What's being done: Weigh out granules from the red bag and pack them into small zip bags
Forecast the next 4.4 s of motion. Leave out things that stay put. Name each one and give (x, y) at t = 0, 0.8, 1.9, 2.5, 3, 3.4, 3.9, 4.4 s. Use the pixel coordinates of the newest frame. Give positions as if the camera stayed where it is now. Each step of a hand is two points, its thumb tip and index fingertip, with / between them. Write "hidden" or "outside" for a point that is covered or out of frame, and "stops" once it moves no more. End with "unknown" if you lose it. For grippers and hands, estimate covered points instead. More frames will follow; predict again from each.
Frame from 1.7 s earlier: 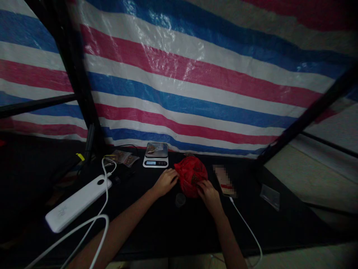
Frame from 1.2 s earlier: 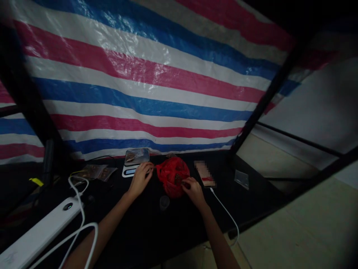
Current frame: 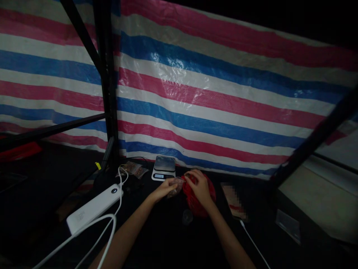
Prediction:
small clear zip bag with brown granules: (175, 186) (176, 189) (153, 169) (156, 168) (156, 166) (157, 167) (158, 169) (160, 167)
left hand: (179, 185)/(183, 182) (182, 190)/(184, 190) (156, 166)/(159, 164) (160, 168)/(161, 165) (159, 166)/(161, 164) (161, 166)/(163, 164) (163, 169)/(165, 166) (163, 169)/(166, 165)
right hand: (188, 177)/(186, 176) (181, 184)/(179, 184) (160, 188)/(158, 187) (165, 160)/(164, 160) (162, 161)/(160, 162) (162, 157)/(161, 157) (162, 164)/(160, 165) (174, 168)/(169, 160)

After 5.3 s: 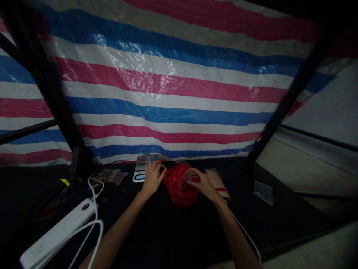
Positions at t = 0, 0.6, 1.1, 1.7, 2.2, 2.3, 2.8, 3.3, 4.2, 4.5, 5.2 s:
small clear zip bag with brown granules: (148, 159) (148, 159) (148, 159) (148, 159) (148, 159) (148, 159) (149, 161) (150, 157) (162, 185) stops
small clear plastic cup: (190, 177) (182, 181) (181, 184) (181, 182) (181, 180) (182, 177) (182, 176) (173, 184) (172, 180) stops
red plastic bag of granules: (181, 185) (173, 182) (174, 182) (172, 179) (172, 180) (171, 181) (164, 180) stops
left hand: (166, 170)/(166, 167) (170, 188)/(170, 182) (174, 190)/(172, 187) (171, 183)/(173, 182) (173, 185)/(169, 175) (172, 184)/(170, 173) (149, 166)/(151, 154) (153, 160)/(153, 152) (165, 190)/(169, 182) (166, 191)/(170, 184) (167, 191)/(170, 185)
right hand: (188, 183)/(185, 174) (183, 178)/(180, 178) (183, 187)/(177, 183) (180, 188)/(177, 181) (181, 185)/(180, 177) (182, 182)/(181, 174) (182, 180)/(182, 173) (171, 192)/(169, 182) (171, 184)/(172, 175) (169, 187)/(169, 176) (171, 184)/(172, 170)

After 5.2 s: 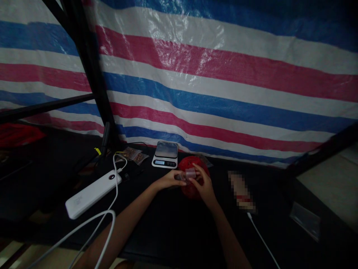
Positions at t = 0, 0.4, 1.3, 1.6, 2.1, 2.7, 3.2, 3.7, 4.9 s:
small clear zip bag with brown granules: (181, 177) (175, 168) (164, 149) (170, 147) (164, 151) (164, 151) (163, 151) (166, 160) (167, 170)
small clear plastic cup: (191, 174) (190, 175) (157, 180) stops
left hand: (186, 184)/(189, 179) (179, 171)/(184, 162) (167, 151)/(165, 142) (174, 151)/(174, 139) (153, 154)/(156, 153) (148, 151)/(151, 151) (149, 152)/(153, 152) (158, 156)/(160, 156) (165, 160)/(165, 162)
right hand: (191, 178)/(193, 164) (192, 178)/(192, 170) (157, 186)/(156, 178) (156, 190)/(157, 171) (173, 178)/(165, 177) (179, 172)/(176, 168) (172, 153)/(173, 152) (175, 164)/(175, 164) (176, 163)/(177, 162)

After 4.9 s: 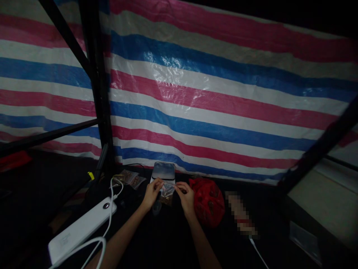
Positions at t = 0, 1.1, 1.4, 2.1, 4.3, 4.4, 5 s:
small clear zip bag with brown granules: (167, 193) (166, 193) (168, 195) (166, 199) hidden hidden (127, 175)
empty clear zip bag: (304, 241) (304, 241) (304, 241) (304, 241) (299, 236) (299, 239) (236, 184)
left hand: (164, 182)/(164, 184) (165, 183)/(165, 186) (166, 184)/(165, 187) (167, 187)/(167, 190) (137, 172)/(134, 171) (138, 172)/(135, 170) (155, 183)/(155, 180)
right hand: (176, 185)/(176, 184) (173, 186)/(174, 184) (174, 186)/(177, 179) (169, 189)/(175, 187) (309, 257)/(308, 257) (306, 255)/(305, 255) (238, 197)/(236, 194)

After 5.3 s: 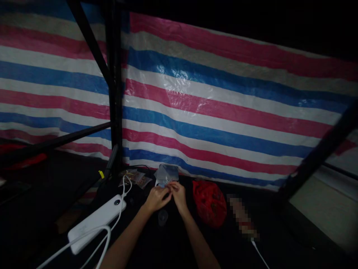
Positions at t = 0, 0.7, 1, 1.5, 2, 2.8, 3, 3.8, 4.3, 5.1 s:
empty clear zip bag: (163, 176) (170, 177) (171, 177) (172, 178) (169, 179) (171, 181) (171, 182) (172, 191) stops
left hand: (170, 192)/(170, 192) (170, 190)/(169, 189) (170, 190)/(170, 189) (169, 191)/(169, 189) (170, 192)/(169, 190) (172, 191)/(172, 191) (169, 189)/(170, 188) (176, 200)/(177, 184) (176, 198)/(176, 184) (175, 195)/(174, 184)

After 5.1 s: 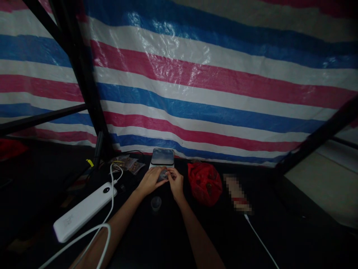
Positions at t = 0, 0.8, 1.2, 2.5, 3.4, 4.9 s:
small clear plastic cup: (156, 204) (156, 204) (156, 204) (212, 185) (211, 189) (183, 157)
empty clear zip bag: (164, 174) (167, 154) (162, 156) (162, 156) (162, 156) (172, 163)
left hand: (167, 180)/(166, 169) (171, 160)/(169, 148) (165, 167)/(166, 162) (206, 199)/(200, 186) (196, 192)/(196, 192) (177, 170)/(177, 158)
right hand: (168, 172)/(166, 170) (170, 170)/(167, 169) (160, 214)/(169, 183) (220, 188)/(211, 180) (211, 193)/(209, 184) (182, 162)/(179, 153)

